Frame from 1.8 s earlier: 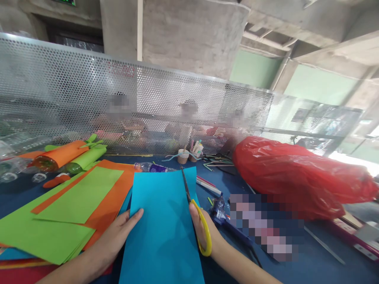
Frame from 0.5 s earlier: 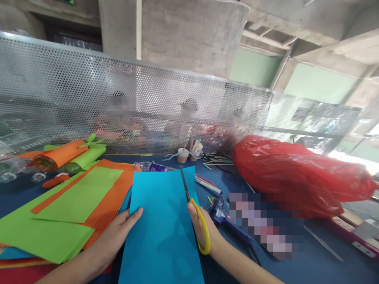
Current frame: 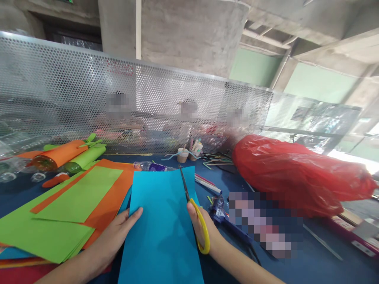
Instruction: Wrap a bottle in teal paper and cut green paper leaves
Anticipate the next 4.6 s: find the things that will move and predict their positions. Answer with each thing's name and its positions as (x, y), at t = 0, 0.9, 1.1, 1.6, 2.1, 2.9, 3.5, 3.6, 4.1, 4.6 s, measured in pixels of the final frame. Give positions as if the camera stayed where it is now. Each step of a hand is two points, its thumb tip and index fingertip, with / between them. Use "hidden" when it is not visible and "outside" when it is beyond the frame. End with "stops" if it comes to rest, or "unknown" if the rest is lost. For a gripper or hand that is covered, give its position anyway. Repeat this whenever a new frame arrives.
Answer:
teal paper sheet: (160, 226) (155, 225) (155, 225) (154, 216) (168, 225) (177, 226) (180, 225) (180, 225) stops
clear bottle with purple label: (155, 166) (155, 166) (155, 166) (155, 166) (155, 166) (159, 172) (164, 178) (163, 183) (161, 192) (167, 195)
left hand: (143, 206)/(147, 208) (142, 203)/(143, 202) (142, 201)/(142, 201) (136, 190)/(141, 190) (147, 206)/(150, 209) (154, 169)/(155, 163) (153, 186)/(156, 178) (153, 182)/(156, 187) (147, 177)/(159, 186) (159, 188)/(159, 193)

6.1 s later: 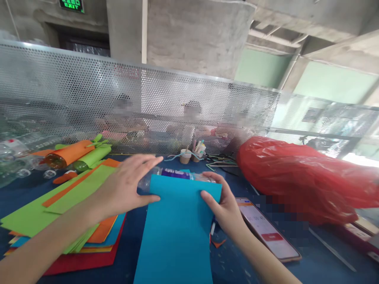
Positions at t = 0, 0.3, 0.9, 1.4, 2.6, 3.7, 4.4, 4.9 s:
teal paper sheet: (179, 226) (193, 208) (177, 200) (186, 197) (173, 198) (169, 195) (166, 195) (169, 190)
clear bottle with purple label: (176, 177) (202, 160) (181, 180) (182, 179) (169, 182) stops
left hand: (158, 192)/(160, 163) (177, 208)/(174, 211) (173, 202)/(183, 183) (157, 175)/(173, 178) (171, 192)/(167, 171) (168, 187)/(165, 174) (166, 183)/(163, 173) (168, 187)/(161, 171)
right hand: (202, 188)/(204, 176) (224, 187)/(241, 172) (206, 208)/(223, 188) (199, 209)/(223, 192) (178, 221)/(186, 188) (185, 209)/(182, 192) (183, 209)/(178, 193) (181, 220)/(179, 194)

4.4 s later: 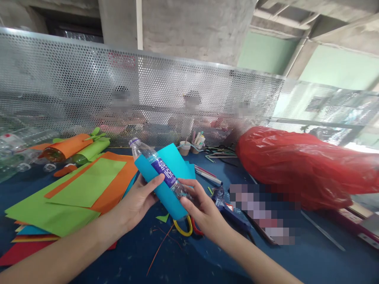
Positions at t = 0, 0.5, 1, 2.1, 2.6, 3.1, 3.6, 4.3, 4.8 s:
teal paper sheet: (165, 185) (168, 180) (167, 181) (170, 175) (169, 176) (169, 201) (170, 206) (170, 207) (177, 216)
clear bottle with purple label: (163, 173) (164, 173) (162, 174) (165, 174) (159, 173) (166, 190) (167, 196) (167, 198) (174, 209)
left hand: (164, 173)/(161, 164) (166, 176)/(159, 161) (165, 176)/(161, 164) (162, 177)/(167, 165) (158, 170)/(160, 162) (164, 181)/(169, 178) (174, 189)/(173, 180) (166, 181)/(174, 178) (166, 177)/(172, 177)
right hand: (181, 197)/(177, 183) (178, 208)/(177, 183) (187, 193)/(176, 183) (178, 202)/(180, 180) (188, 190)/(199, 165) unknown

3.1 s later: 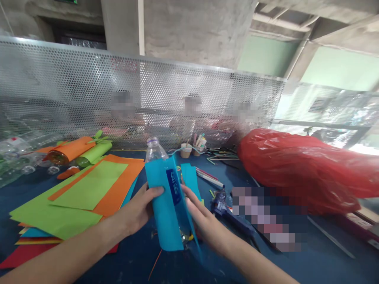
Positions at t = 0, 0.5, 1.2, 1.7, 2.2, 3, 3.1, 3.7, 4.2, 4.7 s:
teal paper sheet: (170, 204) (171, 209) (171, 210) (178, 220) (177, 226) (167, 209) (168, 210) (177, 212) (167, 248) (160, 254)
yellow and red scissors: (185, 226) (185, 226) (185, 226) (185, 226) (185, 226) (185, 226) (185, 226) (185, 226) (185, 226) (184, 205)
clear bottle with purple label: (167, 193) (168, 199) (168, 201) (175, 212) (173, 217) (164, 203) (165, 203) (172, 209) (160, 247) (154, 254)
left hand: (165, 184)/(170, 181) (176, 193)/(174, 183) (167, 184)/(175, 181) (167, 180)/(173, 180) (168, 186)/(173, 186) (165, 178)/(161, 174) (165, 178)/(161, 172) (155, 205)/(151, 164) (140, 275)/(164, 220) (129, 276)/(157, 223)

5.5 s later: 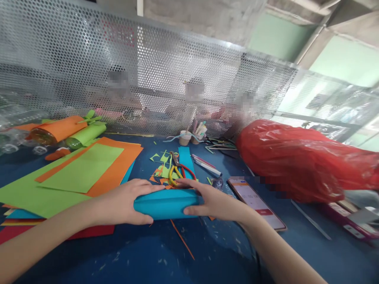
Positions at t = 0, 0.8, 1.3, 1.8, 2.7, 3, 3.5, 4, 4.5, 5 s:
left hand: (152, 219)/(164, 186) (153, 218)/(164, 187) (154, 220)/(165, 188) (152, 222)/(164, 188) (154, 205)/(161, 184) (153, 195)/(162, 185) (153, 195)/(166, 184) (155, 199)/(164, 189) (144, 227)/(161, 198) (145, 216)/(161, 197)
right hand: (184, 216)/(176, 181) (188, 226)/(180, 175) (187, 213)/(176, 183) (187, 212)/(176, 183) (182, 186)/(180, 169) (184, 183)/(181, 168) (182, 184)/(174, 180) (184, 191)/(176, 185) (187, 202)/(178, 195) (187, 200)/(177, 194)

